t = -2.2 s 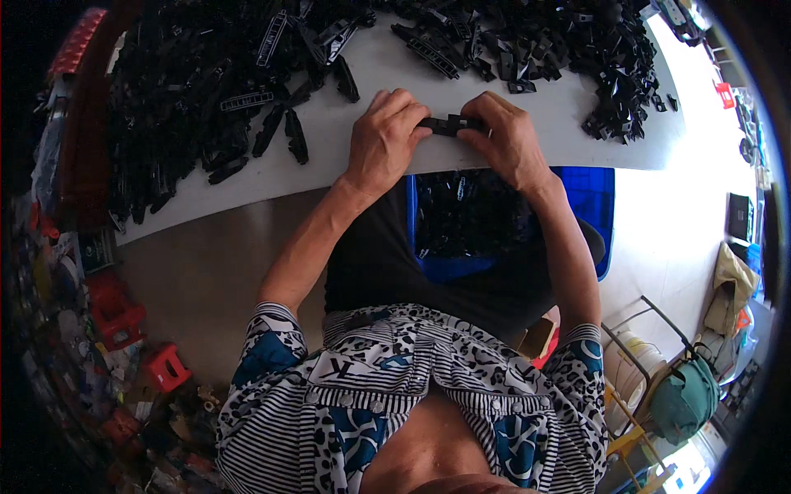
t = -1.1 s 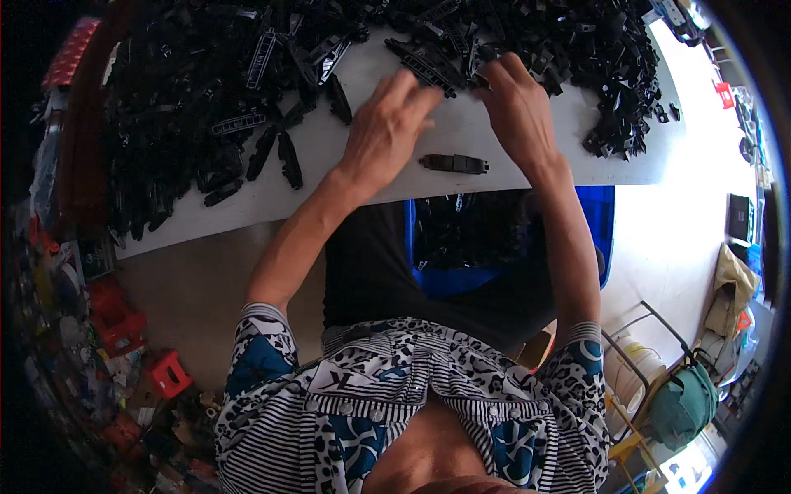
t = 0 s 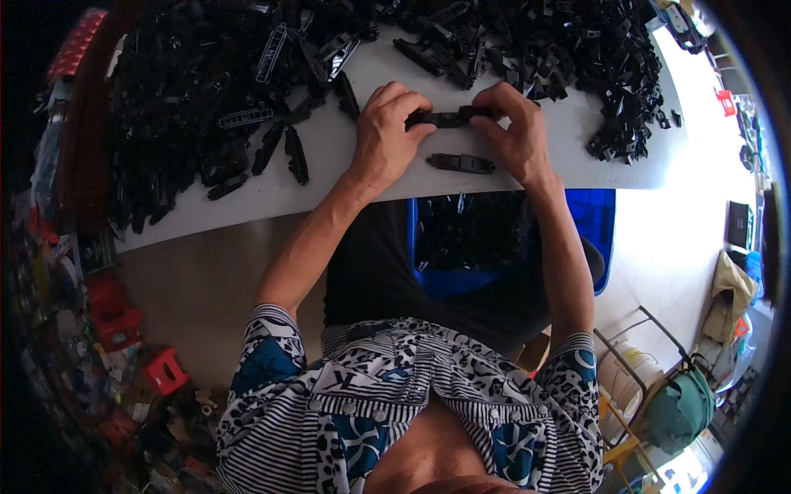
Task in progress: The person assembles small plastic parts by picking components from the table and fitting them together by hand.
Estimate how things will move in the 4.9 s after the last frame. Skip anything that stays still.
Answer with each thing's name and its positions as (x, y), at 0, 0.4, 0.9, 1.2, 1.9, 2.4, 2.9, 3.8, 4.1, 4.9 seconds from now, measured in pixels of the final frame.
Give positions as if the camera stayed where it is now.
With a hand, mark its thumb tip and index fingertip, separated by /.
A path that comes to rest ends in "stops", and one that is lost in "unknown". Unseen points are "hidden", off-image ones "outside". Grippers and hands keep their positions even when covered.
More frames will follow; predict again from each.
long black plastic part: (438, 120) (442, 124) (451, 129) (447, 141) (455, 147) (463, 142) (472, 162) stops
long black plastic part: hidden hidden hidden hidden hidden hidden hidden (465, 108) (459, 111) (464, 152)
left hand: (426, 128)/(427, 108) (430, 131)/(432, 111) (435, 138)/(436, 120) (438, 152)/(444, 139) (435, 155)/(442, 137) (442, 158)/(443, 136) (436, 148)/(443, 121) (477, 121)/(473, 106) (443, 109)/(441, 95) (443, 144)/(459, 125)
right hand: (477, 121)/(477, 103) (471, 125)/(471, 109) (486, 135)/(488, 128) (457, 158)/(463, 149) (461, 162)/(466, 143) (485, 162)/(492, 146) (507, 142)/(514, 128) (478, 134)/(479, 118) (486, 125)/(492, 107) (483, 139)/(494, 127)

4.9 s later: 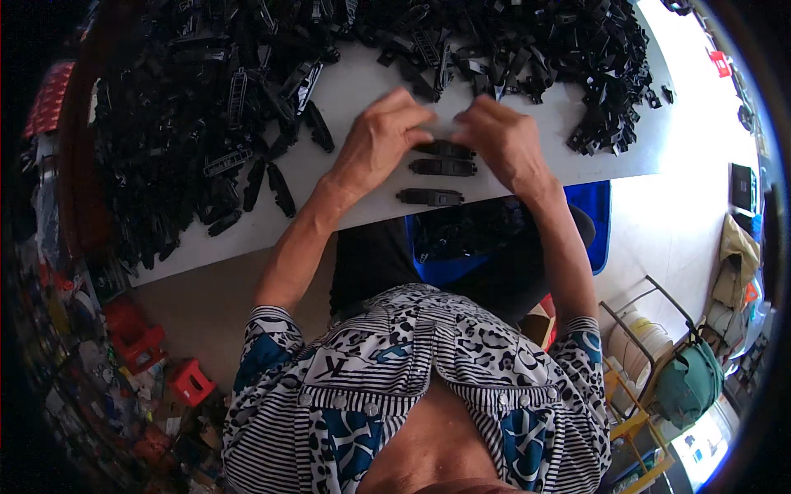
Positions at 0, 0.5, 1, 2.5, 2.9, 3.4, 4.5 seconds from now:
long black plastic part: hidden (429, 107) (423, 100) (429, 146) stops
long black plastic part: hidden hidden hidden (412, 72) (417, 69) (415, 88) (415, 112)
small black plastic clip: hidden (478, 91) (454, 97) hidden hidden hidden hidden
small black plastic clip: hidden hidden hidden (480, 91) (478, 99) (475, 107) hidden
left hand: (421, 144)/(435, 124) (418, 114)/(420, 97) (403, 113)/(403, 93) (416, 88)/(414, 50) (432, 93)/(428, 45) (423, 102)/(433, 70) (408, 118)/(411, 102)
right hand: (459, 136)/(469, 123) (482, 98)/(484, 87) (453, 105)/(452, 88) (484, 109)/(475, 95) (482, 107)/(480, 90) (488, 113)/(485, 106) (439, 118)/(443, 105)

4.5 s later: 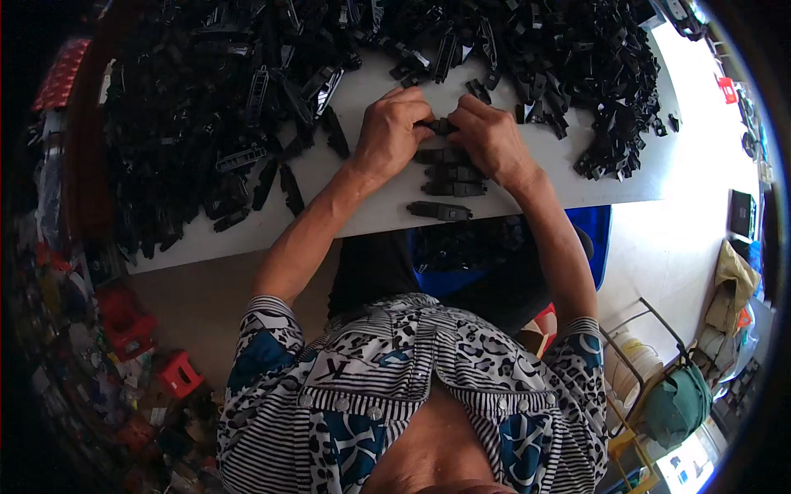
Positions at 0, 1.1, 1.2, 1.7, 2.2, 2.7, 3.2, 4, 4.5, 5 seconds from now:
long black plastic part: (438, 126) (447, 150) stops
long black plastic part: hidden (452, 110) (451, 109) (453, 111) (474, 146) stops
long black plastic part: hidden hidden hidden hidden hidden (456, 65) (468, 66) (456, 103) (454, 108) (449, 123)
small black plastic clip: (478, 91) (494, 103) (494, 101) (471, 112) hidden hidden hidden hidden hidden hidden
small black plastic clip: hidden hidden hidden hidden hidden (489, 82) (486, 111) (477, 99) hidden hidden
left hand: (424, 130)/(429, 114) (440, 112)/(447, 92) (431, 111)/(438, 91) (429, 115)/(436, 99) (386, 104)/(389, 91) (425, 56)/(454, 46) (437, 64)/(456, 55) (435, 105)/(438, 89) (433, 115)/(438, 99) (410, 49)/(399, 51)
right hand: (454, 133)/(460, 121) (483, 122)/(483, 103) (488, 115)/(489, 99) (475, 117)/(480, 108) (437, 87)/(432, 71) (496, 89)/(487, 77) (483, 123)/(478, 105) (476, 108)/(481, 89) (471, 120)/(479, 112) (478, 84)/(476, 77)

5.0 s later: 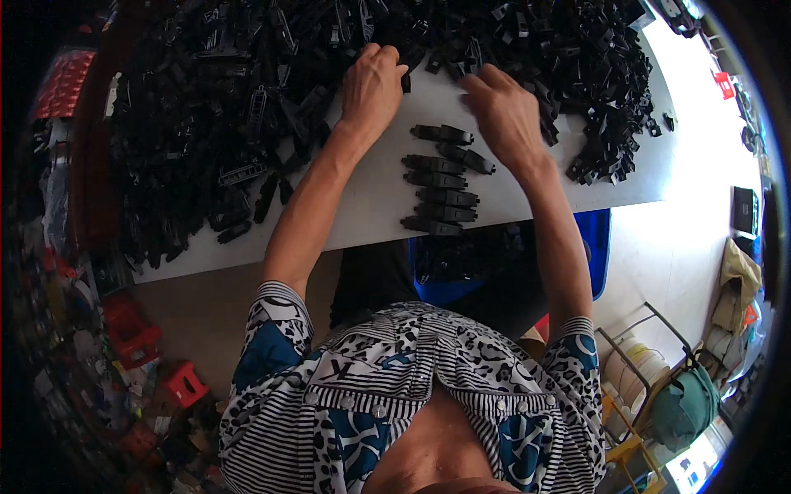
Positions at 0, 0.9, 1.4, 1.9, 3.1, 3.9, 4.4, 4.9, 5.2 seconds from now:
long black plastic part: (431, 226) (431, 226) (431, 226) (431, 226) (452, 239) hidden hidden hidden hidden
long black plastic part: (466, 158) (466, 158) (466, 158) (466, 158) (482, 199) hidden hidden hidden hidden
long black plastic part: (442, 135) (442, 135) (442, 135) (442, 135) (472, 184) hidden hidden hidden hidden
long black plastic part: (405, 77) (409, 92) (414, 92) (418, 91) (458, 163) hidden hidden hidden hidden
long black plastic part: hidden hidden hidden hidden hidden hidden (443, 98) (434, 128) (444, 151)
small black plastic clip: hidden hidden hidden hidden hidden hidden (520, 140) (488, 142) (497, 151)
left hand: (403, 65)/(392, 67) (407, 73)/(395, 65) (402, 100)/(402, 78) (420, 96)/(415, 78) (440, 176)/(450, 148) (470, 80)/(479, 60) (439, 118)/(432, 101) (418, 141)/(422, 132) (433, 164)/(442, 161)
right hand: (469, 96)/(467, 89) (420, 108)/(407, 85) (469, 75)/(459, 63) (461, 86)/(464, 75) (473, 167)/(473, 149) (487, 125)/(480, 114) (529, 140)/(524, 121) (478, 154)/(475, 142) (486, 160)/(484, 149)

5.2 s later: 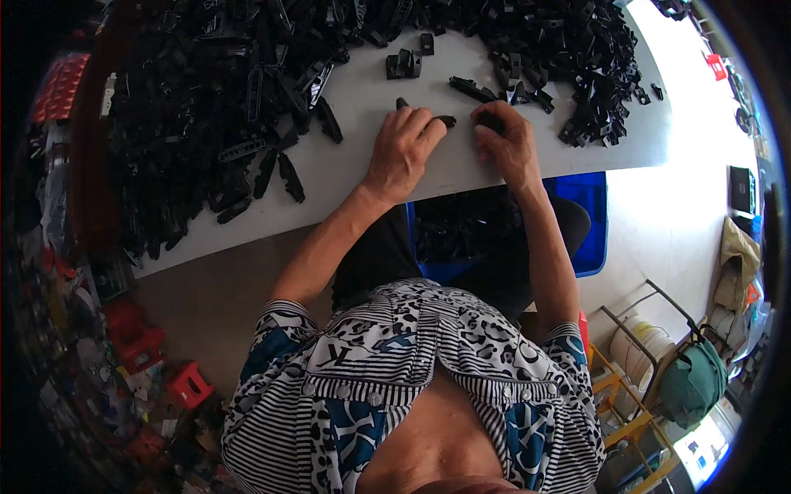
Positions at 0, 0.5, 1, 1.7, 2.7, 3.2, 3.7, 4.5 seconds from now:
long black plastic part: (438, 121) (434, 150) (438, 156) (438, 166) stops
long black plastic part: (473, 90) (473, 90) (473, 90) (429, 107) (398, 128) (418, 127) (418, 127) (431, 152)
small black plastic clip: (489, 121) (473, 142) hidden hidden hidden hidden hidden hidden
small black plastic clip: hidden hidden hidden hidden (442, 111) (443, 121) (464, 108) hidden
left hand: (427, 136)/(436, 131) (421, 164)/(423, 139) (422, 167)/(425, 150) (428, 134)/(426, 114) (385, 128)/(391, 104) (403, 140)/(402, 123) (405, 139)/(402, 121) (372, 142)/(358, 130)
right hand: (479, 130)/(476, 120) (470, 154)/(469, 132) (464, 168)/(465, 153) (451, 118)/(457, 106) (439, 113)/(432, 93) (448, 127)/(441, 109) (468, 117)/(466, 99) (455, 111)/(447, 96)

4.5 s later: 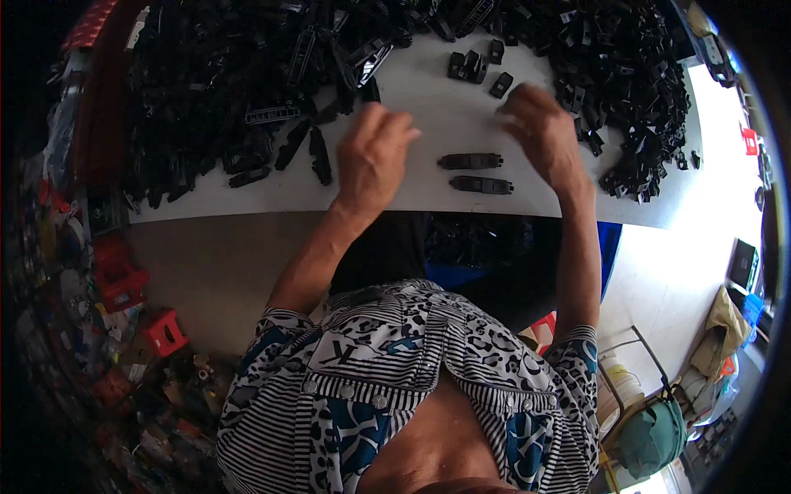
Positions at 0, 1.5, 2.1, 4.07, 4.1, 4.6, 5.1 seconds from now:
long black plastic part: hidden (468, 102) (474, 125) (474, 157) stops
long black plastic part: hidden hidden hidden (455, 117) (456, 118) (461, 130) (469, 144)
small black plastic clip: (501, 85) (519, 109) (496, 124) hidden hidden hidden hidden
left hand: (416, 135)/(404, 119) (479, 106)/(478, 88) (453, 132)/(456, 116) (434, 124)/(436, 104) (436, 124)/(438, 105) (444, 133)/(450, 119) (412, 74)/(430, 62)
right hand: (507, 126)/(503, 109) (508, 124)/(514, 102) (503, 131)/(503, 118) (484, 121)/(483, 106) (483, 122)/(482, 109) (476, 138)/(478, 127) (499, 108)/(511, 90)

